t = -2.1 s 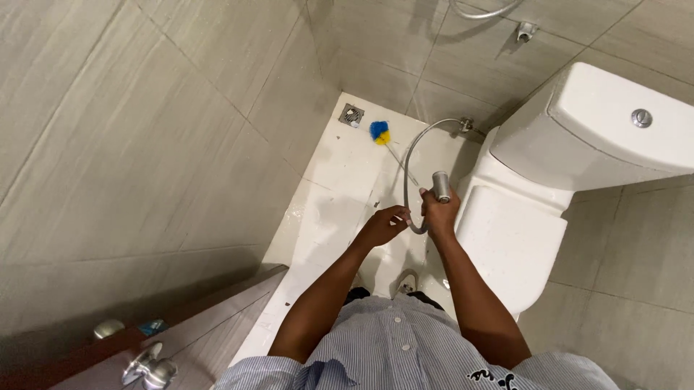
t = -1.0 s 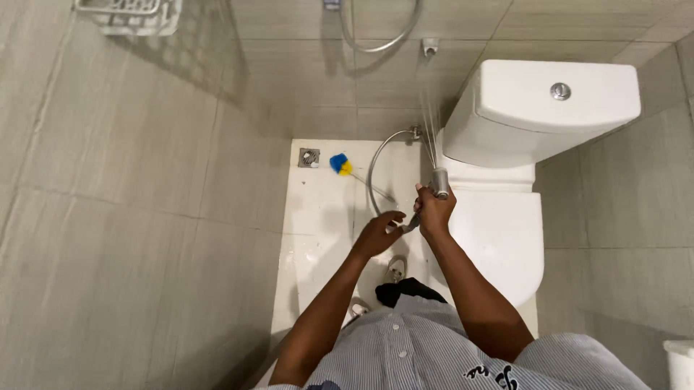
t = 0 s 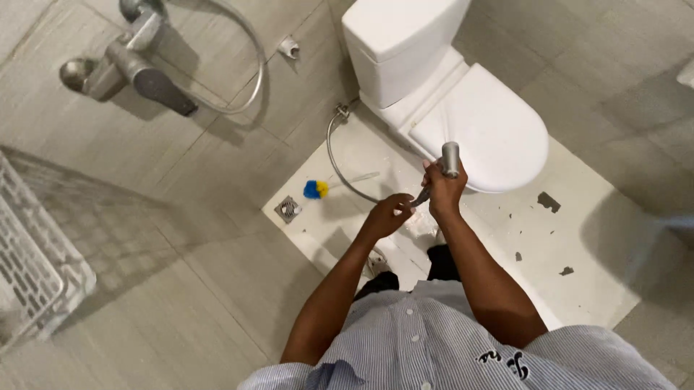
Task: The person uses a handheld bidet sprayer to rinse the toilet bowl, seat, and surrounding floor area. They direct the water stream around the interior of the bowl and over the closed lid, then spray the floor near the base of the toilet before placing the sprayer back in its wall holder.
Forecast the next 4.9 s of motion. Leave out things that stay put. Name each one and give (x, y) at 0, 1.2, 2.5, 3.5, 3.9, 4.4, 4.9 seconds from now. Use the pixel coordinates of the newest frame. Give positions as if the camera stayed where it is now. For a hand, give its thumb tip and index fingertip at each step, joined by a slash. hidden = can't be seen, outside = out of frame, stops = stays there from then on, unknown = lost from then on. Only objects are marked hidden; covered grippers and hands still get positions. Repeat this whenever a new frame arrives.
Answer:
chrome handheld bidet sprayer with hose: (450, 167) (529, 212) (499, 196) (496, 261) (496, 252) (513, 253) (522, 244)
left hand: (413, 210)/(412, 198) (452, 229)/(452, 215) (453, 203)/(461, 195) (447, 249)/(462, 244) (452, 244)/(447, 239) (461, 240)/(454, 234) (469, 233)/(459, 226)
right hand: (426, 163)/(434, 163) (512, 194)/(522, 199) (493, 176)/(497, 185) (504, 238)/(505, 249) (481, 236)/(497, 236) (509, 225)/(516, 237) (521, 212)/(521, 225)

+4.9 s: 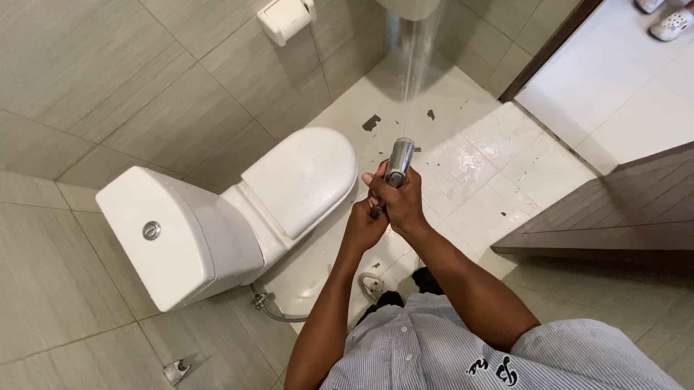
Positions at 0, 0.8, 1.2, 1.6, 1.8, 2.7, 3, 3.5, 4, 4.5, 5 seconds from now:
chrome handheld bidet sprayer with hose: (397, 172) (388, 175) (383, 175) (388, 183) (392, 187) (409, 199) (412, 194) (408, 194) (400, 200) (401, 207) (368, 211)
left hand: (386, 209)/(380, 217) (382, 208)/(377, 210) (381, 208)/(378, 207) (386, 221)/(384, 220) (389, 223)/(387, 220) (395, 230)/(394, 225) (399, 233)/(394, 230) (398, 237)/(391, 231) (396, 238)/(392, 231) (401, 240)/(399, 230) (376, 236)/(371, 235)
right hand: (367, 176)/(379, 177) (354, 180)/(369, 176) (352, 182)/(366, 178) (360, 190)/(372, 185) (365, 192)/(377, 189) (382, 199)/(395, 197) (388, 196)/(401, 195) (385, 195)/(396, 197) (382, 203)/(387, 201) (386, 211)/(389, 205) (359, 221)/(362, 204)

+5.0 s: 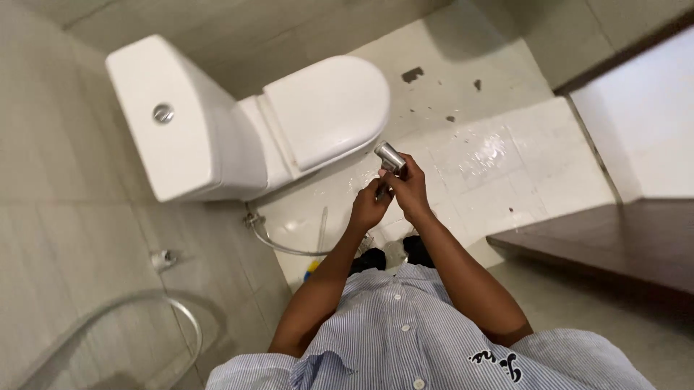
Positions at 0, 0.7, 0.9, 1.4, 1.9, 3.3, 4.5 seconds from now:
chrome handheld bidet sprayer with hose: (391, 164) (325, 123) (304, 100) (244, 84) (242, 70) (229, 74) (276, 78)
left hand: (390, 192)/(385, 189) (347, 157)/(333, 146) (328, 163)/(313, 155) (302, 161)/(296, 154) (290, 137)/(285, 136) (299, 183)/(287, 173) (434, 191)/(429, 172)
right hand: (381, 171)/(388, 154) (344, 201)/(342, 202) (333, 181)/(326, 178) (297, 161)/(296, 162) (304, 158)/(298, 158) (287, 148)/(286, 137) (459, 208)/(458, 201)

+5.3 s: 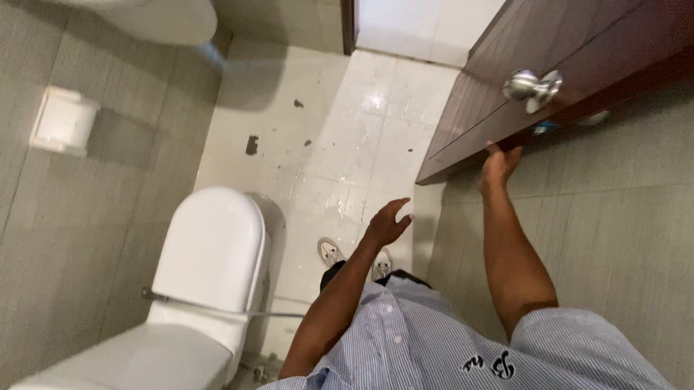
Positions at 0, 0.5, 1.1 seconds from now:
dark brown wooden door with metal knob: (548, 81) (481, 47) outside
left hand: (412, 216)/(408, 198) (417, 149)/(408, 109) (386, 34)/(359, 8)
right hand: (486, 145)/(515, 128) (426, 130)/(451, 107) (393, 13)/outside

